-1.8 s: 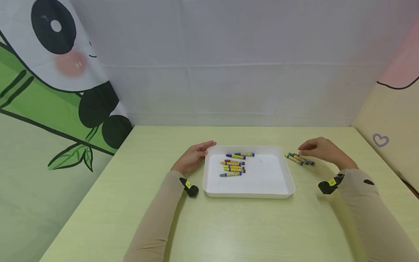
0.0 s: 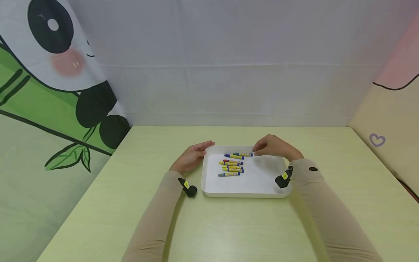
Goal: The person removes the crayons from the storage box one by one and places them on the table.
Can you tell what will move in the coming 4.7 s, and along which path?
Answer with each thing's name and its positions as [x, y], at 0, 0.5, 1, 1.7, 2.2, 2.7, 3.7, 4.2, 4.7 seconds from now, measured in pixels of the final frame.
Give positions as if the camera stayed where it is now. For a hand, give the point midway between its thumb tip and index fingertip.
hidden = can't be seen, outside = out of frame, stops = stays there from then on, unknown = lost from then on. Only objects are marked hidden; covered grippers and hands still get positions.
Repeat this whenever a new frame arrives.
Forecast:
red crayon: [232, 161] [232, 161] [232, 161] [232, 160] [233, 159] [233, 158] [232, 158] [238, 153] [248, 151]
right hand: [248, 153] [240, 156] [235, 160] [234, 163] [235, 161] [234, 161] [234, 160] [241, 156] [250, 154]

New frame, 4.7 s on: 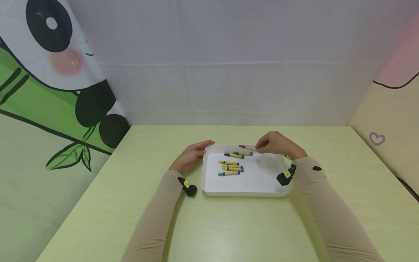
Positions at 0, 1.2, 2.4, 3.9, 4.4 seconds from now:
red crayon: [248, 148] [277, 147] [290, 155] [289, 169] [290, 169]
right hand: [250, 151] [277, 151] [291, 160] [289, 172] [290, 170]

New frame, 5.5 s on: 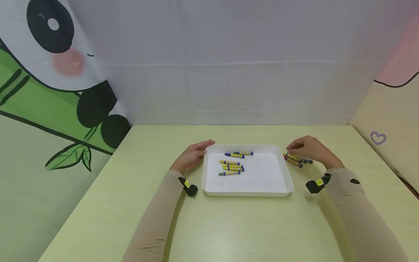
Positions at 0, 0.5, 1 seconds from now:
right hand: [280, 150] [270, 142] [257, 144]

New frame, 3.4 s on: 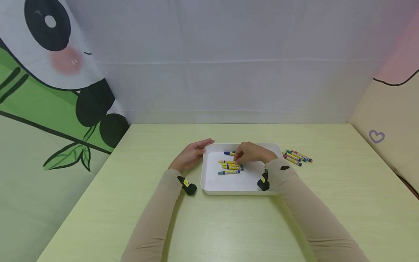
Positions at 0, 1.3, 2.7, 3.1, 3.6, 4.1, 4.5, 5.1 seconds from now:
yellow crayon: [228, 162] [230, 156] [252, 151] [265, 149] [278, 149] [285, 150] [292, 151] [299, 154]
right hand: [229, 163] [232, 157] [255, 153] [267, 152] [279, 152] [287, 154] [293, 154] [300, 158]

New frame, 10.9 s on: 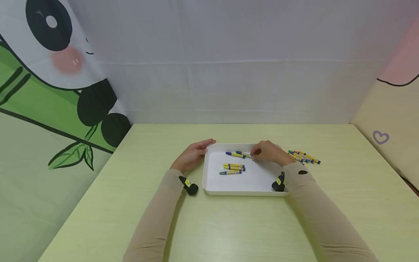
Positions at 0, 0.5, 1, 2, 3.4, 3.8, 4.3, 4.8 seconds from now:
dark green crayon: [245, 154] [246, 151] [247, 148] [255, 144] [283, 147] [293, 152] [303, 156] [312, 155]
right hand: [246, 158] [247, 154] [249, 151] [257, 147] [285, 152] [294, 157] [305, 161] [313, 161]

